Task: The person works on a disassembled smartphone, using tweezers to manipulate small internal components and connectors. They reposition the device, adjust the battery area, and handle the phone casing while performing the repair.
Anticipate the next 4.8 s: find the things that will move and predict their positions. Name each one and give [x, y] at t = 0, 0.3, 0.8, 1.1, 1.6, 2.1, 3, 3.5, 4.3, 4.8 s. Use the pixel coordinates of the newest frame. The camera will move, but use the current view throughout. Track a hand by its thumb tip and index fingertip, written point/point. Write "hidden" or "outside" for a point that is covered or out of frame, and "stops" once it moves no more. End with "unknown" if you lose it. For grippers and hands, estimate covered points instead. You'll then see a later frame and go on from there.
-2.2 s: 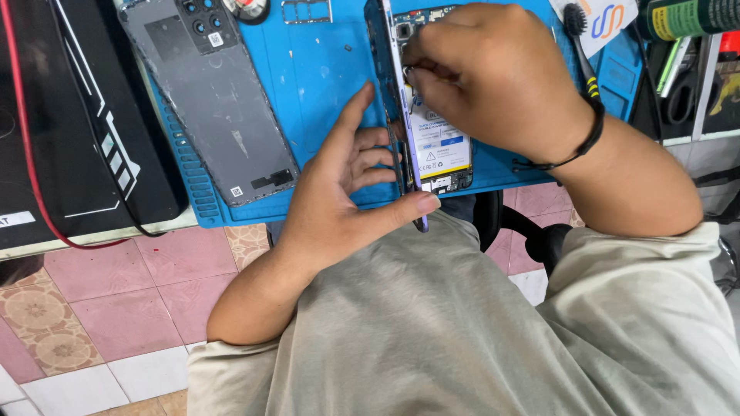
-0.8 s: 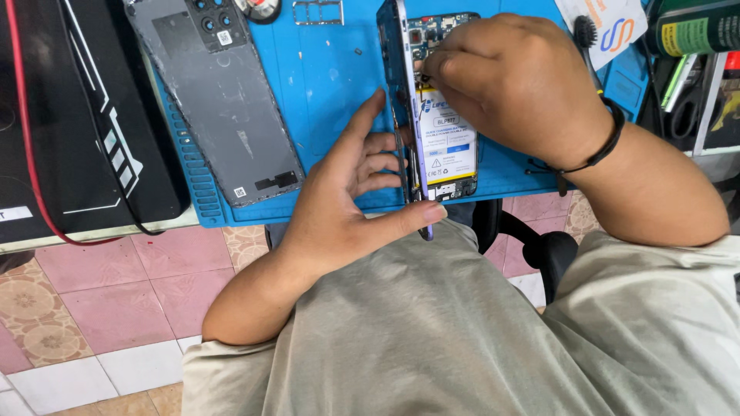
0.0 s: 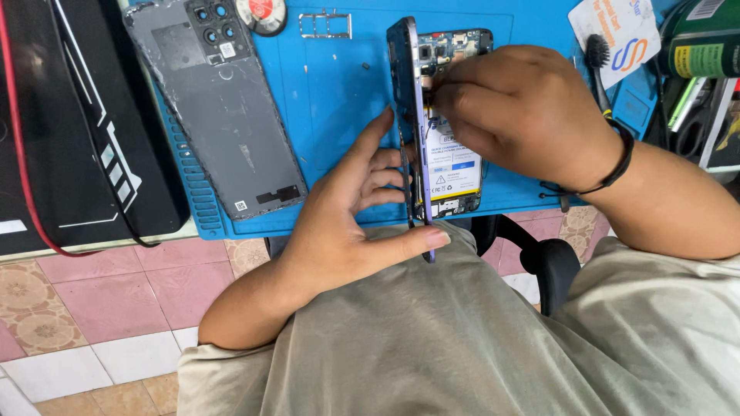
right hand: [452, 113]/[446, 100] [455, 112]/[448, 97] [445, 114]/[450, 104] [458, 79]/[468, 73] [438, 55]/[462, 52] [442, 61]/[447, 51] [433, 56]/[434, 44] [438, 45]/[438, 39] [471, 88]/[447, 70] [464, 90]/[446, 72]

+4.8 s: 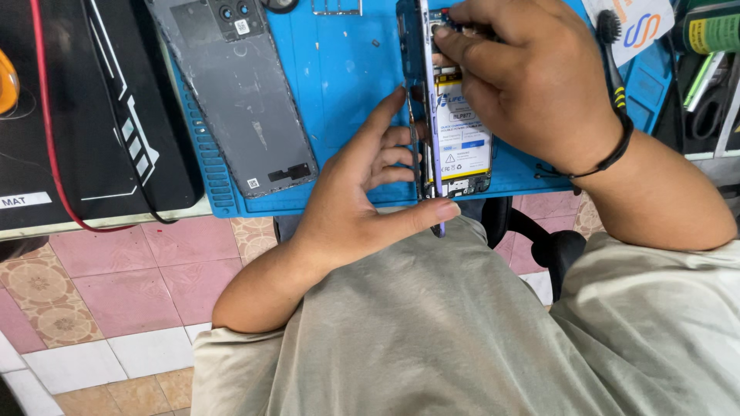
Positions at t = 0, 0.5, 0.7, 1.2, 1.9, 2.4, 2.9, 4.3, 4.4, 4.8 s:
opened smartphone body with white battery: [460, 102] [471, 97] [480, 88] [485, 87] [506, 87] [524, 90] [520, 97] [533, 90] [527, 90] [497, 98]
purple-edged black phone midframe: [424, 107] [430, 102] [444, 95] [451, 89] [459, 95] [495, 98] [520, 93] [536, 84] [529, 85] [500, 92]
left hand: [448, 215]/[401, 87] [455, 212]/[401, 82] [462, 204]/[402, 74] [471, 195]/[407, 68] [477, 197]/[431, 75] [508, 203]/[459, 67] [534, 197]/[473, 46] [543, 183]/[554, 46] [532, 133]/[502, 29] [446, 78]/[463, 82]
right hand: [472, 67]/[454, 47] [520, 107]/[522, 58] [504, 140]/[551, 58] [518, 116]/[515, 89] [528, 130]/[532, 86] [529, 137]/[538, 87] [518, 146]/[523, 87] [528, 134]/[524, 77] [530, 128]/[523, 75] [522, 134]/[506, 93]

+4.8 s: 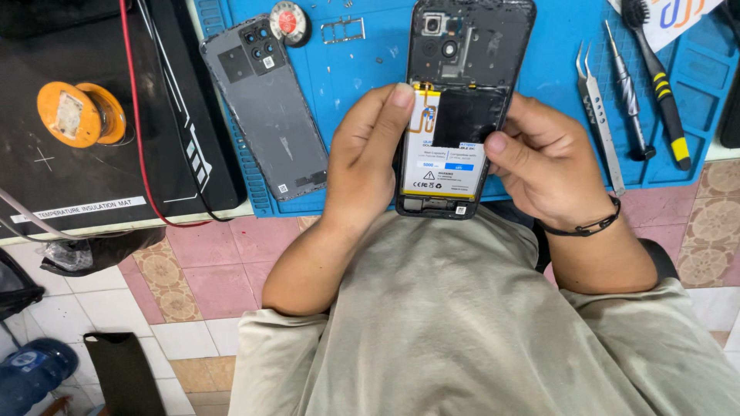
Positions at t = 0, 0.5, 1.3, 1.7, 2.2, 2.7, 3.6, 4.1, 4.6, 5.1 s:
opened smartphone body with white battery: [460, 110] [439, 92] [437, 73] [443, 72] [425, 87] [472, 114] [473, 108] [467, 110] [471, 125] [458, 133]
purple-edged black phone midframe: [462, 104] [440, 87] [435, 67] [440, 66] [427, 80] [476, 108] [477, 102] [470, 104] [473, 119] [459, 127]
left hand: [399, 97]/[427, 97] [366, 83]/[398, 80] [358, 74]/[396, 78] [356, 77]/[391, 80] [358, 77]/[386, 65] [412, 89]/[439, 83] [425, 43]/[450, 38] [409, 28]/[451, 40] [441, 67]/[452, 56] [426, 74]/[436, 61]
right hand: [491, 143]/[475, 103] [457, 201]/[454, 174] [442, 196]/[438, 164] [448, 194]/[440, 170] [551, 138]/[527, 106] [534, 49]/[524, 50] [563, 78]/[565, 92] [524, 72]/[537, 106] [546, 73]/[516, 111] [521, 89]/[505, 126]

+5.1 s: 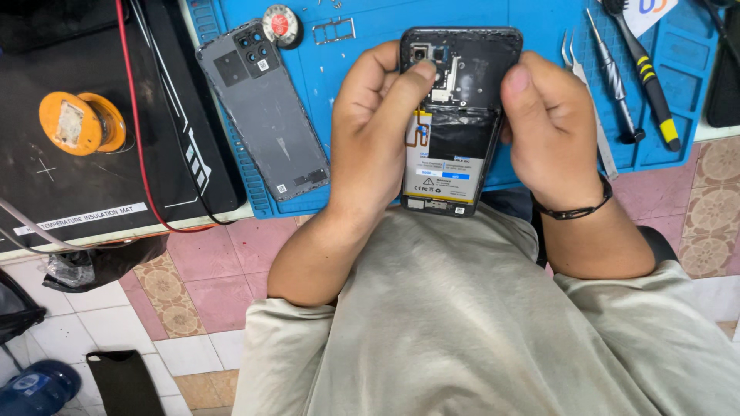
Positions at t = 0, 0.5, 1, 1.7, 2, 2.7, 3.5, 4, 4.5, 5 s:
opened smartphone body with white battery: [453, 125] [441, 96] [440, 131] [432, 123] [430, 127] [437, 122] [450, 121] [446, 120] [456, 112] [449, 119]
purple-edged black phone midframe: [454, 119] [438, 91] [434, 131] [427, 122] [426, 127] [433, 122] [444, 121] [442, 120] [451, 113] [443, 120]
silver precision screwdriver: [613, 76] [613, 76] [613, 76] [613, 76] [613, 76] [613, 76] [613, 76] [613, 76] [613, 76] [607, 61]
left hand: [419, 68]/[428, 55] [386, 87]/[382, 54] [345, 187]/[309, 162] [411, 173]/[399, 70] [409, 175]/[406, 79] [411, 169]/[407, 83] [419, 174]/[411, 83] [413, 171]/[410, 82] [511, 159]/[526, 62] [463, 187]/[497, 138]
right hand: [513, 78]/[499, 117] [484, 104]/[470, 81] [450, 114]/[436, 88] [461, 169]/[447, 87] [462, 167]/[445, 90] [458, 170]/[425, 90] [507, 160]/[494, 77] [524, 153]/[498, 81] [544, 148]/[546, 103] [592, 139]/[602, 99]

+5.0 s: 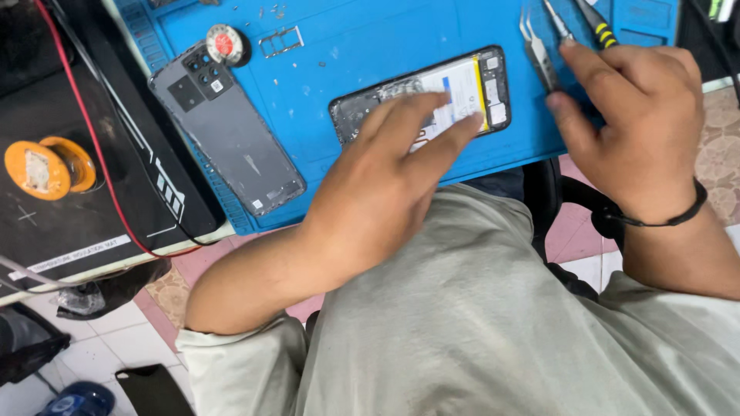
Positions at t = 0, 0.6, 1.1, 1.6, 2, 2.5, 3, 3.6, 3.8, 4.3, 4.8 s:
opened smartphone body with white battery: [421, 102] [421, 102] [421, 102] [421, 102] [421, 102] [421, 102] [421, 102] [411, 112] [409, 111] [400, 117] [381, 138]
purple-edged black phone midframe: [415, 102] [415, 102] [415, 102] [415, 102] [415, 102] [415, 102] [415, 102] [407, 113] [404, 111] [396, 118] [374, 137]
silver precision screwdriver: [564, 32] [569, 39] [499, 74] [408, 119] [313, 166] [193, 272] [401, 101] [265, 147] [261, 142] hidden hidden
left hand: [438, 181]/[463, 127] [270, 226]/[235, 223] [274, 216]/[247, 219] [245, 185]/[202, 180] [285, 172]/[162, 135] [289, 205]/[180, 186] [333, 202]/[211, 130] [393, 216]/[340, 131] [393, 217]/[341, 131] [388, 216]/[340, 133] [391, 225]/[352, 141]
right hand: [571, 112]/[575, 69] [600, 70]/[601, 45] unknown

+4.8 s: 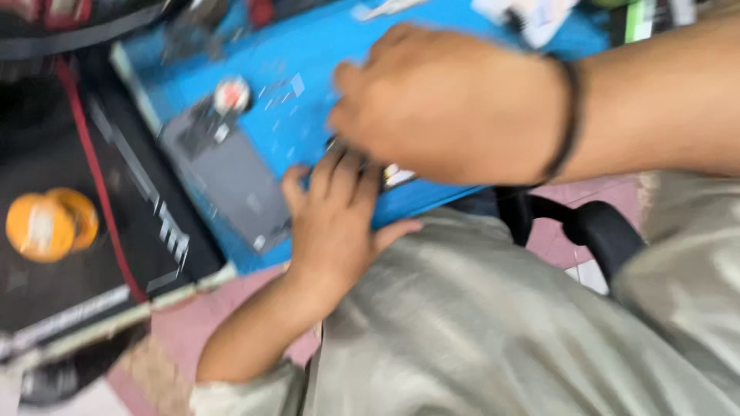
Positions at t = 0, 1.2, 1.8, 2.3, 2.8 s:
opened smartphone body with white battery: [387, 162] [389, 133] [349, 165] [332, 189] [328, 190]
purple-edged black phone midframe: [382, 162] [384, 131] [347, 165] [332, 189] [324, 191]
left hand: [413, 230]/[372, 161] [399, 214]/[367, 126] [381, 240]/[329, 170] [367, 244]/[316, 185] [305, 192]/[265, 172]
right hand: [360, 150]/[359, 131] [410, 105]/[430, 91] [324, 140]/[337, 121] unknown

